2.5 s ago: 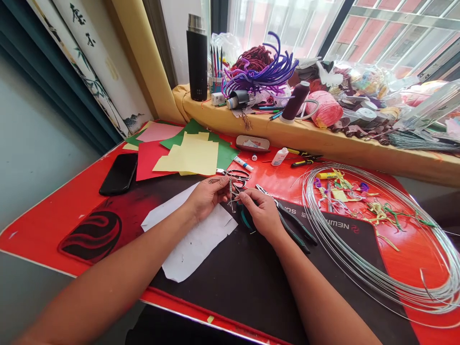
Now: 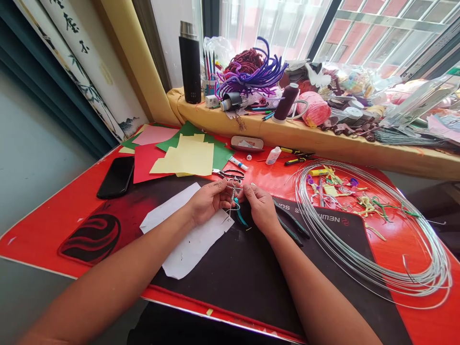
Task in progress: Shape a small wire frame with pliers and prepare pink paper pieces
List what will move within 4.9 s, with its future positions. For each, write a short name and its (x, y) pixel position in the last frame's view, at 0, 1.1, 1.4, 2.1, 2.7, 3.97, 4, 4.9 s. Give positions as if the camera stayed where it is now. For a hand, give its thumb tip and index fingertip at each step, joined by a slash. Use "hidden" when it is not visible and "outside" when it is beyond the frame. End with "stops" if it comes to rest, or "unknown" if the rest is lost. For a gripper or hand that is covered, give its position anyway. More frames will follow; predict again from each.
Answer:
left hand: (229, 179)/(238, 185) (232, 182)/(233, 182) (231, 181)/(233, 181) (219, 170)/(228, 176) (221, 171)/(229, 177) (238, 190)/(238, 189) (239, 190)/(238, 189) (233, 182)/(233, 181)
right hand: (243, 184)/(238, 199) (233, 194)/(233, 204) (233, 193)/(233, 204) (234, 192)/(233, 202) (235, 191)/(234, 203) (245, 183)/(237, 196) (245, 183)/(237, 196) (234, 193)/(233, 202)

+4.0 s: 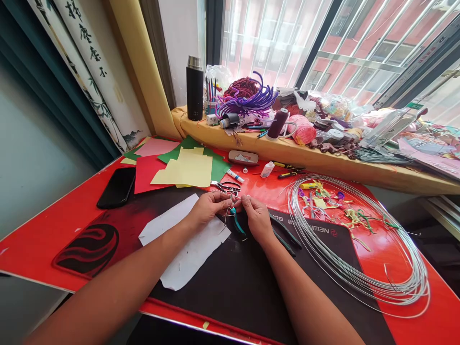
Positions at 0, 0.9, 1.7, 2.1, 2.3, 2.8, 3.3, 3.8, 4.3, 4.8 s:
small silver wire frame: (231, 206) (226, 204) (226, 201) (225, 200) (225, 202) (216, 182) (217, 178) (217, 175) (218, 174) (236, 201)
left hand: (236, 201)/(235, 200) (230, 194)/(230, 192) (230, 193)/(229, 190) (229, 187)/(229, 190) (227, 186)/(222, 191) (220, 171)/(215, 171) (216, 175)/(215, 170) (216, 173)/(217, 167) (219, 169)/(218, 165) (235, 191)/(234, 187)
right hand: (242, 195)/(234, 207) (231, 204)/(230, 213) (225, 211)/(225, 216) (224, 212)/(225, 217) (224, 212)/(226, 217) (224, 212)/(225, 218) (223, 213)/(223, 218) (223, 213)/(223, 219) (223, 214)/(224, 219) (250, 193)/(238, 200)

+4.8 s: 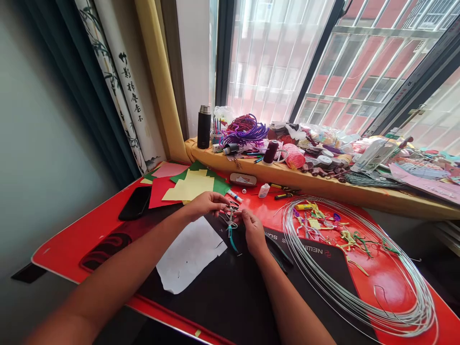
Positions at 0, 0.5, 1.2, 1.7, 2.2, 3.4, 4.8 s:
left hand: (230, 207)/(231, 204) (227, 211)/(231, 209) (229, 209)/(230, 209) (229, 210)/(229, 210) (231, 213)/(231, 209) (228, 221)/(233, 206) (227, 220)/(232, 211)
right hand: (243, 209)/(234, 216) (240, 210)/(235, 219) (228, 216)/(225, 221) (230, 215)/(226, 220) (230, 215)/(228, 221) (225, 219)/(225, 232) (225, 222)/(225, 235)

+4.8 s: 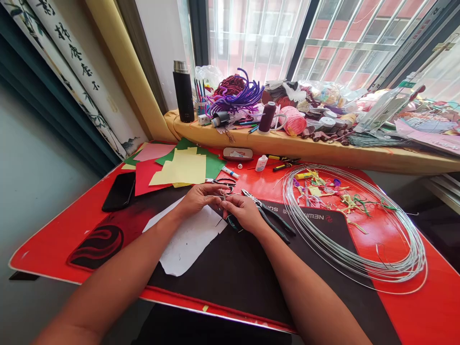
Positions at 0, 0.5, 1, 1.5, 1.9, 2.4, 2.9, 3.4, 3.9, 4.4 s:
left hand: (223, 199)/(228, 189) (223, 199)/(228, 189) (225, 196)/(229, 185) (219, 187)/(220, 189) (221, 188)/(221, 188) (221, 193)/(229, 193) (223, 191)/(225, 196) stops
right hand: (221, 201)/(223, 214) (220, 201)/(222, 214) (222, 199)/(223, 211) (232, 188)/(226, 194) (236, 187)/(233, 198) (236, 187)/(233, 200) (235, 188)/(230, 194) (232, 189)/(230, 196) stops

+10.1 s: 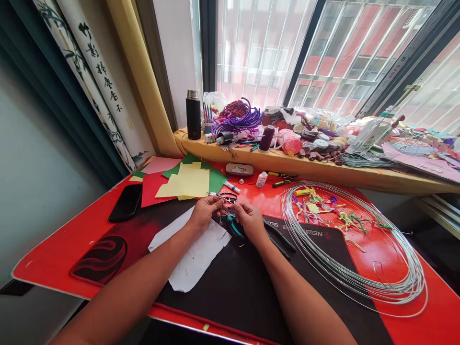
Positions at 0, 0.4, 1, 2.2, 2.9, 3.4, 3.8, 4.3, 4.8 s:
right hand: (234, 202)/(231, 209) (237, 202)/(233, 208) (232, 206)/(228, 209) (227, 208)/(228, 219) (226, 209)/(227, 219) (226, 210)/(227, 218) (229, 208)/(227, 219) (226, 211)/(219, 219) (226, 213)/(227, 224)

